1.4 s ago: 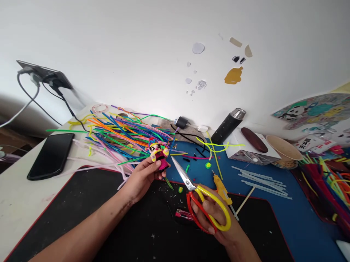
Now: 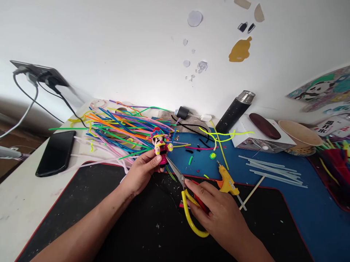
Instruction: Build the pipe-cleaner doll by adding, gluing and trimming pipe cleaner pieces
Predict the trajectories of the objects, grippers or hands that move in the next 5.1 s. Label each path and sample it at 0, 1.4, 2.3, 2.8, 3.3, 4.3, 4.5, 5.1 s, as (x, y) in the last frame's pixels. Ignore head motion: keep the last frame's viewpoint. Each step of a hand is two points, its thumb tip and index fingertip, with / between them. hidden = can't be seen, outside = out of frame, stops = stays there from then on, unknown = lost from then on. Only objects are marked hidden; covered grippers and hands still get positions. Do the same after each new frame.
colorful pipe-cleaner doll: (161, 148) (164, 154) (166, 157) (167, 158) (167, 160) (164, 151) (164, 152) (166, 153)
left hand: (164, 155)/(162, 161) (164, 156)/(164, 162) (162, 160)/(169, 164) (162, 162)/(169, 166) (162, 165)/(173, 169) (161, 157)/(161, 162) (163, 159)/(163, 161) (165, 159)/(164, 163)
right hand: (189, 198)/(183, 180) (186, 198)/(181, 182) (187, 200)/(182, 186) (186, 201)/(182, 187) (187, 201)/(181, 188) (189, 201)/(182, 185) stops

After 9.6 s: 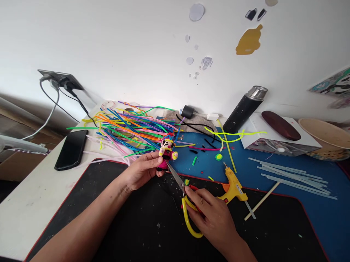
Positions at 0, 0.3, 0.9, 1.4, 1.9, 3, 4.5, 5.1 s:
left hand: (164, 159)/(165, 161) (165, 159)/(166, 160) (169, 164)/(171, 162) (165, 159)/(169, 158) stops

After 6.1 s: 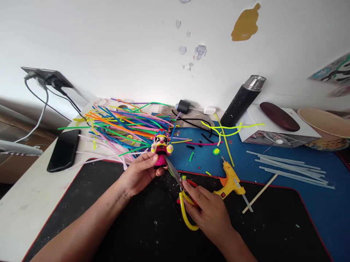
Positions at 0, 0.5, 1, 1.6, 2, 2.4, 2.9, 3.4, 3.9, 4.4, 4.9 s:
left hand: (160, 155)/(160, 163) (164, 158)/(164, 154) (162, 157)/(161, 158) (163, 159)/(164, 148) (162, 157)/(161, 157) (161, 156)/(162, 160) (161, 156)/(162, 160) (159, 153)/(160, 158) (161, 155)/(163, 159) (161, 156)/(163, 155) (157, 153)/(158, 156)

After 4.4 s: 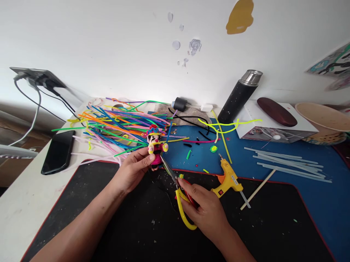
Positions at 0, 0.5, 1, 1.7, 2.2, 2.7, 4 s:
colorful pipe-cleaner doll: (156, 147) (152, 145) (155, 147) (156, 147) (156, 146) (148, 141) (148, 148)
scissors with yellow and red handles: (180, 188) (180, 189) (180, 189) (179, 190) (179, 190) (185, 188) (191, 170)
left hand: (157, 155)/(159, 154) (152, 152)/(153, 155) (155, 154)/(157, 155) (157, 156)/(160, 152) (157, 156)/(161, 151) (151, 149)/(152, 146) (153, 160)/(156, 158)
right hand: (183, 196)/(176, 178) (183, 196)/(176, 178) (182, 196)/(176, 178) (181, 198)/(175, 181) (181, 198)/(175, 180) (187, 195)/(181, 176) (187, 169)/(182, 169)

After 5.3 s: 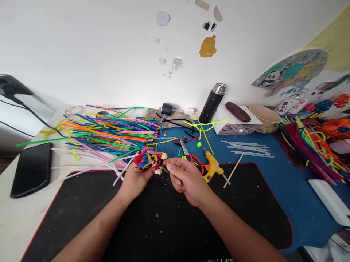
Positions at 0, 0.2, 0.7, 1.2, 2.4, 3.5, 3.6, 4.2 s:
colorful pipe-cleaner doll: (150, 161) (151, 163) (153, 165) (153, 166) (158, 157) (166, 165) (169, 168) (168, 164)
left hand: (166, 167)/(163, 160) (165, 167)/(164, 160) (158, 168)/(164, 161) (161, 169)/(164, 162) (159, 163)/(161, 166) (164, 172)/(166, 178) (165, 173)/(166, 181) (167, 173)/(170, 175)
right hand: (166, 163)/(163, 165) (164, 164)/(166, 166) (164, 167)/(166, 168) (165, 168)/(168, 169) (175, 162)/(177, 166) (180, 148)/(173, 155) (177, 149)/(175, 159) (174, 152)/(175, 155)

